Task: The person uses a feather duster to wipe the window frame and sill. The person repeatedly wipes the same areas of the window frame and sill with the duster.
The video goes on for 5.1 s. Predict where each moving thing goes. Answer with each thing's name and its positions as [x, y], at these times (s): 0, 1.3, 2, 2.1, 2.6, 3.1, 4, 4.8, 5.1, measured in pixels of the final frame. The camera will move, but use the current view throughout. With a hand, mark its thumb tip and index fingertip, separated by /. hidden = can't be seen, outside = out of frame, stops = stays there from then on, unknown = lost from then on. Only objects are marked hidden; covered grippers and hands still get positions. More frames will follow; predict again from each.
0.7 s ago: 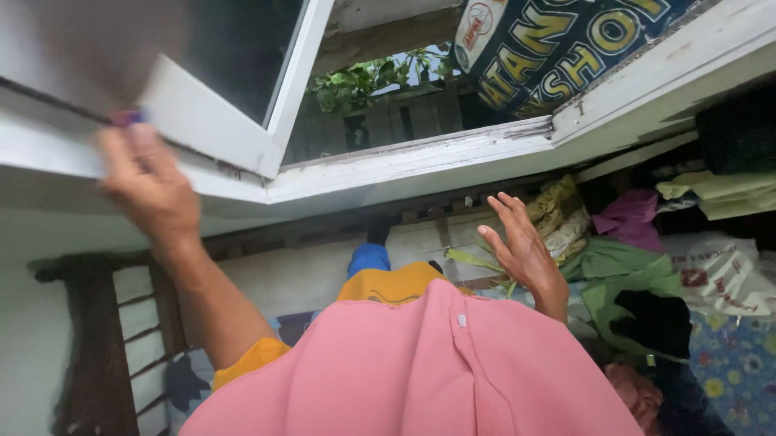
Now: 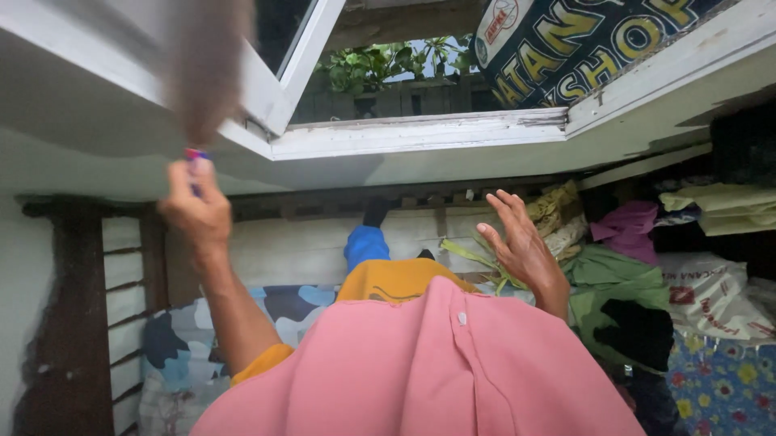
brown feather duster: [204, 79] [287, 200] [379, 144] [357, 122] [406, 19] outside [529, 96] [474, 107] [433, 91]
left hand: [200, 163]/[202, 168] [312, 266]/[316, 270] [358, 202]/[366, 215] [356, 184]/[374, 195] [395, 79]/[410, 94] [391, 2]/[407, 15] [485, 126]/[482, 146] [431, 160]/[432, 163] [422, 168]/[422, 175]
right hand: [480, 229]/[488, 198] [473, 239]/[477, 207] [489, 224]/[494, 192] [499, 221]/[507, 191] [529, 184]/[545, 160] [524, 157]/[541, 140] [546, 178]/[563, 161] [572, 205]/[589, 179] [567, 221]/[581, 194]

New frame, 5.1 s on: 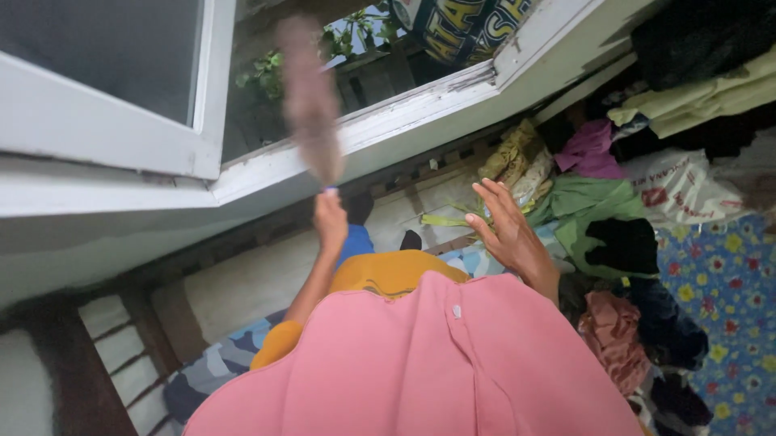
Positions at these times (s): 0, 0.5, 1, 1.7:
brown feather duster: [314, 115] [244, 178] [173, 146] [57, 64]
left hand: [331, 194]/[336, 199] [279, 248]/[287, 252] [189, 234]/[198, 232] [74, 139]/[87, 155]
right hand: [469, 220]/[474, 188] [446, 242]/[446, 209] [396, 242]/[391, 208] [384, 217]/[386, 183]

